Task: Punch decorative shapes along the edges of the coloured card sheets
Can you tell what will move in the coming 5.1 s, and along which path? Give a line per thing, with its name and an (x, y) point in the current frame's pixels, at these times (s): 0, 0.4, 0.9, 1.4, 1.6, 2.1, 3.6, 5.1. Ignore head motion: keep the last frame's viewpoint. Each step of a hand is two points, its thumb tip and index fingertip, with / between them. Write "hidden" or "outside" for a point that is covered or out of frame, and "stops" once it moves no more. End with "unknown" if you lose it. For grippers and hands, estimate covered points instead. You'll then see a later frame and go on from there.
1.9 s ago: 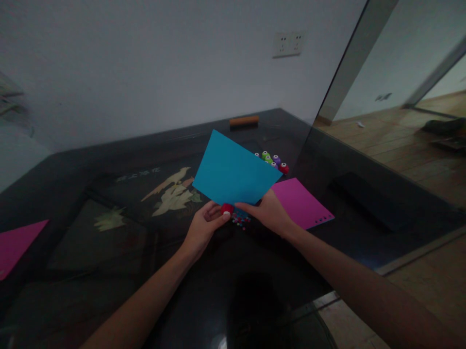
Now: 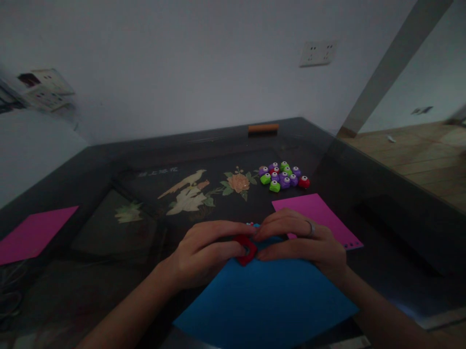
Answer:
blue card sheet: (264, 299) (262, 298) (263, 300) (270, 304) (270, 305) (269, 303) (272, 302) (251, 185)
red craft punch: (245, 250) (246, 249) (245, 252) (247, 262) (247, 262) (248, 263) (246, 260) hidden
left hand: (239, 260)/(246, 254) (239, 265)/(243, 249) (236, 270)/(247, 257) (243, 264)/(262, 249) (241, 267)/(257, 255) (237, 267)/(255, 269) (239, 272)/(247, 263) unknown
right hand: (282, 262)/(258, 258) (281, 262)/(259, 254) (281, 267)/(259, 262) (284, 279)/(261, 273) (288, 276)/(260, 273) (287, 277)/(262, 275) (290, 275)/(263, 272) (265, 215)/(254, 205)

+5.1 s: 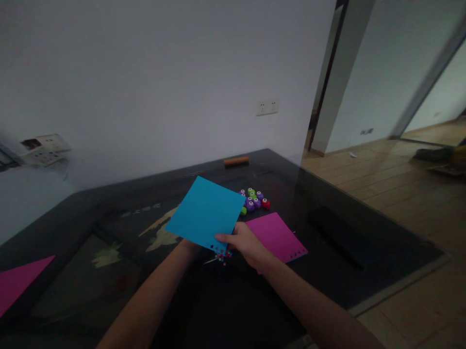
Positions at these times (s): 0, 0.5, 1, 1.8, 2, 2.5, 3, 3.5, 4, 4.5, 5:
blue card sheet: (207, 213) (214, 203) (218, 201) (210, 202) (207, 199) (208, 200) (209, 199) (212, 206) (206, 207) (204, 224) (205, 225)
right hand: (214, 237)/(213, 230) (220, 227)/(218, 221) (221, 224)/(221, 218) (216, 230)/(218, 219) (214, 234)/(217, 217) (215, 233)/(217, 215) (215, 230)/(217, 216) (213, 236)/(214, 222) (211, 239)/(211, 225) (211, 243)/(211, 223) (210, 243)/(210, 225)

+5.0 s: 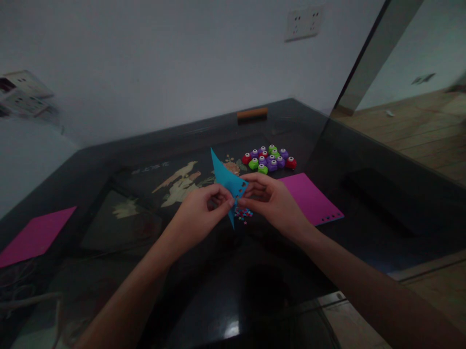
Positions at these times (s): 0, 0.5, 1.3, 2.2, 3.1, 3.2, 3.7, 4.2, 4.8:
blue card sheet: (228, 180) (221, 179) (222, 178) (248, 142) (253, 147) (251, 148) (227, 146) (231, 147) (231, 152)
left hand: (234, 202)/(234, 206) (232, 203)/(233, 208) (233, 202)/(233, 206) (237, 215)/(237, 219) (233, 186)/(248, 198) (229, 183)/(244, 190) (211, 173)/(207, 166) stops
right hand: (236, 202)/(234, 181) (235, 203)/(234, 185) (237, 200)/(237, 186) (265, 166)/(272, 149) (265, 167)/(270, 149) (263, 169)/(267, 150) (250, 179)/(251, 165) (250, 178)/(253, 171) (254, 172)/(254, 163)

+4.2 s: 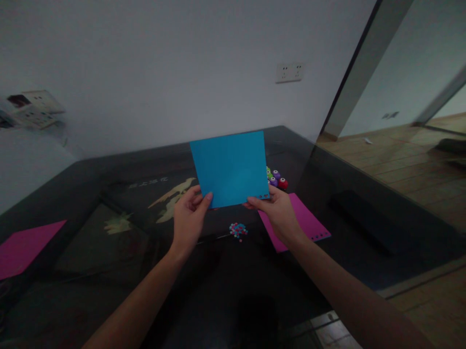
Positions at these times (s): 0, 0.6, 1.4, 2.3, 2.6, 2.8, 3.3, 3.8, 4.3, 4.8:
blue card sheet: (231, 170) (230, 174) (236, 181) (289, 206) (290, 215) (289, 217) (288, 218) stops
left hand: (213, 194)/(209, 186) (213, 194)/(210, 188) (212, 195)/(208, 188) (274, 220)/(272, 213) (275, 228)/(272, 219) (273, 229)/(273, 222) (274, 234)/(274, 227) (269, 212)/(264, 200) (267, 210)/(261, 200) (272, 215)/(265, 201)
right hand: (247, 198)/(249, 192) (249, 193)/(250, 183) (259, 186)/(259, 185) (316, 204)/(312, 199) (316, 209)/(311, 204) (315, 210)/(310, 205) (311, 212)/(308, 205) (321, 206)/(313, 202) stops

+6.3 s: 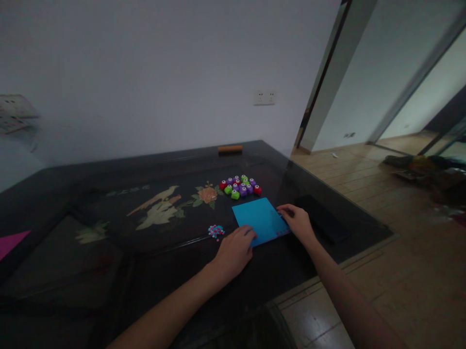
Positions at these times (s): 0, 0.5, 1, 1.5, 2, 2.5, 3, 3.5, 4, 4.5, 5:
left hand: (248, 248)/(258, 240) (248, 245)/(258, 235) (219, 239)/(219, 221) (215, 227)/(216, 218) (192, 234)/(189, 246) (189, 274)/(186, 283) (197, 266)/(188, 285) (202, 270)/(196, 280) (198, 272)/(194, 280) stops
right hand: (282, 211)/(277, 210) (282, 211)/(277, 210) (283, 210)/(278, 208) (284, 209)/(279, 208) (250, 212)/(250, 213) (206, 269)/(219, 268) (211, 263)/(220, 268) (207, 270)/(218, 271) stops

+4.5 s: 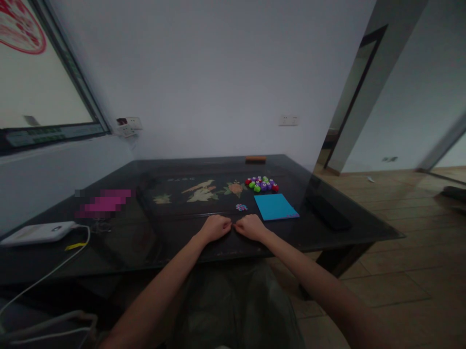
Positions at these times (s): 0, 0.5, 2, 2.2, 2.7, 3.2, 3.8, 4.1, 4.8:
left hand: (228, 225)/(225, 231) (229, 225)/(225, 230) (229, 225)/(225, 230) (229, 225)/(226, 230) (229, 225)/(225, 230) (234, 222)/(230, 227) (273, 228)/(272, 214) stops
right hand: (236, 226)/(240, 229) (235, 226)/(239, 229) (236, 226)/(240, 229) (236, 226)/(240, 229) (236, 226)/(240, 229) (245, 212)/(249, 218) (277, 191)/(276, 192) (275, 192)/(274, 193) (269, 191)/(276, 197)

